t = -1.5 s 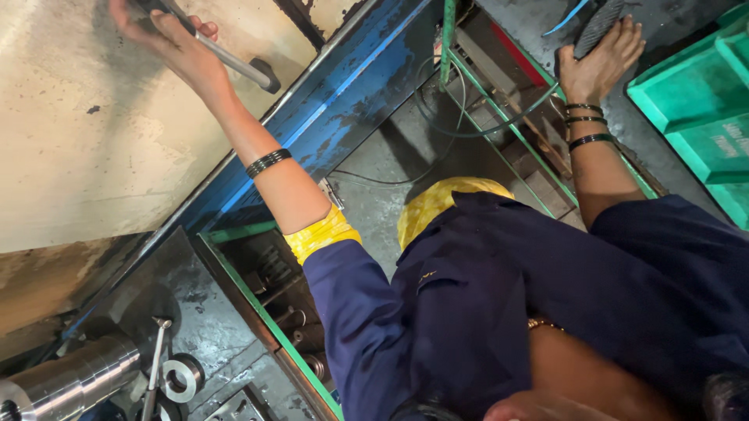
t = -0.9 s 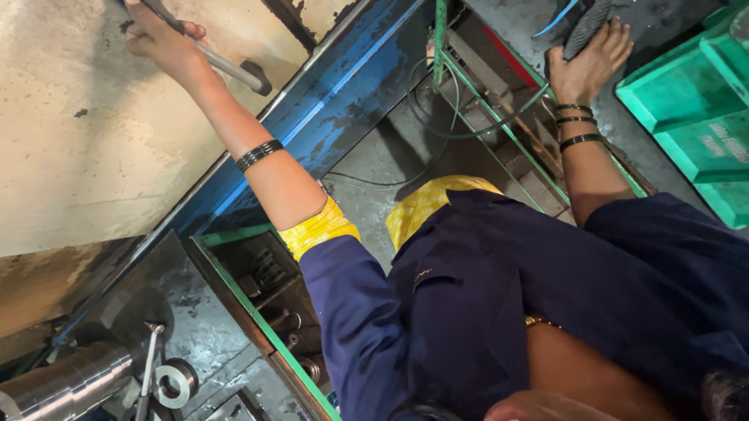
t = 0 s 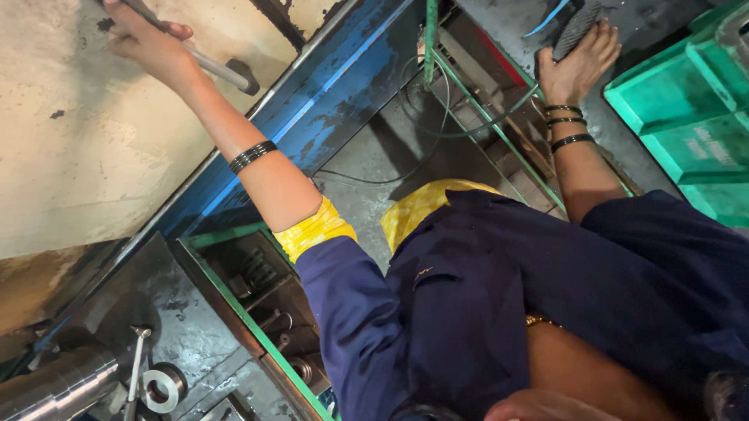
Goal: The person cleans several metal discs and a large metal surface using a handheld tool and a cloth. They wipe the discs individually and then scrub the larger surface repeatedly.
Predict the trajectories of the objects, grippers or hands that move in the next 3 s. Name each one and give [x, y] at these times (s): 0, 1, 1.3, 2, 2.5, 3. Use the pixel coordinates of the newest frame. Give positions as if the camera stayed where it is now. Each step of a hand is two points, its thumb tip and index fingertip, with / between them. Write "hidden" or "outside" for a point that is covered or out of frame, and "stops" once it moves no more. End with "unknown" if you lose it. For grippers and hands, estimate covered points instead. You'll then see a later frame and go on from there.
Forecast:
cream sliding machine door with handle: [76, 123] [130, 133] [132, 135] [84, 104] outside outside
left hand: outside/[121, 8] outside outside/[146, 7] [83, 5]/[140, 24] [149, 58]/[192, 80] [150, 50]/[191, 69]

